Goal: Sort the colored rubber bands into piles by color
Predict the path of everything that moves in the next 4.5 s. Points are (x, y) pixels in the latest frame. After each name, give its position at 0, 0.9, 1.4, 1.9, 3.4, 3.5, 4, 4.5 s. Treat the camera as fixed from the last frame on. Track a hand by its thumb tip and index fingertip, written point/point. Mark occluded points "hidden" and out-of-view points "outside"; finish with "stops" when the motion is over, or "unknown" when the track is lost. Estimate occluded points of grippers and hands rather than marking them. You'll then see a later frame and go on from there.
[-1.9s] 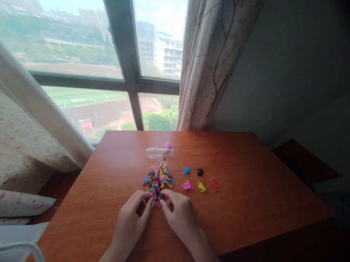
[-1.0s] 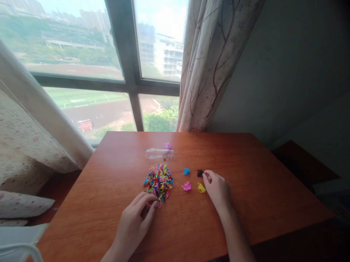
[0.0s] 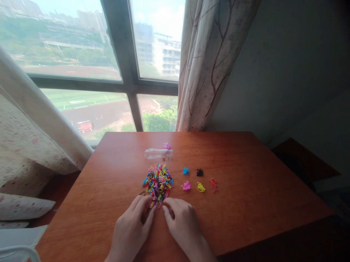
pink rubber band: (159, 205) (168, 199) (185, 188) (182, 187) hidden hidden hidden hidden
yellow rubber band: hidden hidden hidden hidden (164, 202) (168, 202) (202, 188) hidden
right hand: (168, 208)/(163, 208) (174, 201)/(170, 204) (191, 190)/(188, 189) (186, 195)/(181, 193) (171, 206)/(167, 210) (174, 205)/(171, 209) (206, 190)/(205, 192) (191, 196)/(188, 196)

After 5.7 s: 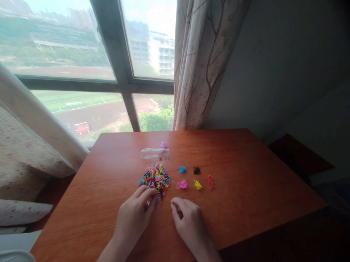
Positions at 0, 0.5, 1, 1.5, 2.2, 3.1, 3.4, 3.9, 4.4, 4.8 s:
black rubber band: (160, 195) (198, 170) hidden hidden hidden hidden hidden hidden hidden hidden
yellow rubber band: hidden hidden hidden (150, 206) (153, 208) (156, 209) (176, 193) (198, 186) hidden hidden
left hand: (156, 194)/(158, 194) (197, 171)/(196, 169) (175, 174)/(178, 174) (133, 197)/(135, 194) (148, 203)/(151, 203) (150, 213)/(153, 207) (148, 211)/(152, 208) (147, 211)/(152, 208) (149, 214)/(151, 215) (149, 215)/(153, 220)
right hand: (176, 205)/(171, 206) (176, 206)/(171, 210) (175, 206)/(169, 207) (175, 206)/(170, 210) (158, 214)/(155, 214) (164, 210)/(161, 214) (182, 197)/(179, 200) (200, 189)/(199, 191) (195, 193)/(192, 195) (177, 209)/(173, 212)

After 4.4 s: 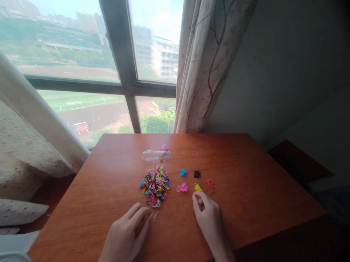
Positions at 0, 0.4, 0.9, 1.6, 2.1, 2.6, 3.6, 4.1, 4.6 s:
pink rubber band: (155, 216) (156, 214) (161, 215) (181, 186) hidden hidden hidden hidden hidden
black rubber band: hidden hidden hidden hidden hidden (146, 212) (194, 173) hidden hidden
left hand: (150, 217)/(152, 218) (150, 218)/(153, 223) (156, 216)/(159, 222) (177, 188)/(178, 190) (149, 198)/(151, 197) (143, 215)/(144, 218) (191, 173)/(190, 176) (192, 170)/(192, 171) (149, 196)/(149, 198)
right hand: (196, 196)/(193, 199) (178, 212)/(174, 216) (177, 212)/(174, 217) (178, 213)/(174, 217) (177, 213)/(174, 219) (177, 213)/(174, 219) (179, 214)/(175, 217) (177, 213)/(172, 214) (172, 212)/(168, 211)

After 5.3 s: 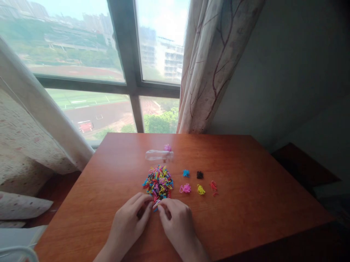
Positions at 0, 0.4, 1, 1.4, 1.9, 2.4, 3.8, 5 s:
yellow rubber band: hidden (161, 204) (173, 202) (202, 191) (197, 186) hidden hidden hidden
right hand: (162, 207)/(158, 209) (166, 206)/(164, 210) (178, 203)/(176, 207) (206, 195)/(205, 195) (207, 191)/(205, 193) (195, 197)/(191, 199) (176, 201)/(173, 204) (182, 203)/(181, 210)

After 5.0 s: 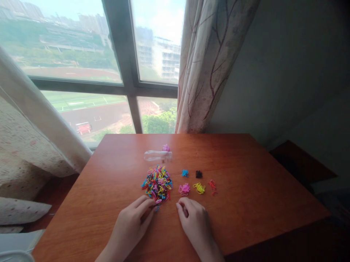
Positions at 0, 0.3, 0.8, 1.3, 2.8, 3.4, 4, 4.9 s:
black rubber band: (155, 205) (183, 187) (200, 174) hidden hidden hidden hidden hidden
red rubber band: hidden hidden hidden hidden (169, 196) (184, 199) (218, 194) (215, 189)
left hand: (154, 207)/(158, 207) (181, 188)/(182, 189) (196, 174)/(198, 174) (177, 176)/(179, 177) (153, 212)/(154, 214) stops
right hand: (182, 203)/(180, 210) (180, 206)/(178, 212) (180, 207)/(178, 211) (180, 207)/(178, 212) (174, 201)/(171, 202) (184, 199)/(182, 202) (220, 198)/(219, 201) (219, 194)/(218, 195)

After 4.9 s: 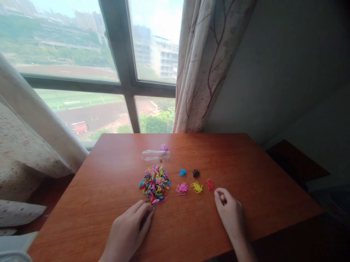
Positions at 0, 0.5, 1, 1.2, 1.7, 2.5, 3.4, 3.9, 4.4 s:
blue rubber band: (154, 207) (153, 206) (183, 174) (184, 174) hidden hidden hidden hidden hidden
pink rubber band: (165, 199) (165, 199) (165, 199) (165, 199) (165, 199) (164, 199) (182, 193) (182, 193) (181, 190)
left hand: (150, 212)/(152, 214) (149, 212)/(152, 212) (181, 177)/(181, 180) (182, 174)/(181, 177) (171, 177)/(172, 180) (151, 210)/(155, 211) (151, 211)/(155, 212) (149, 210)/(153, 210) (151, 210)/(156, 207)
right hand: (217, 193)/(215, 195) (209, 193)/(207, 193) (180, 213)/(174, 214) (181, 213)/(174, 215) (180, 213)/(174, 215) (171, 205)/(168, 199) (186, 194)/(184, 197) (186, 195)/(183, 197) (186, 194)/(180, 192)

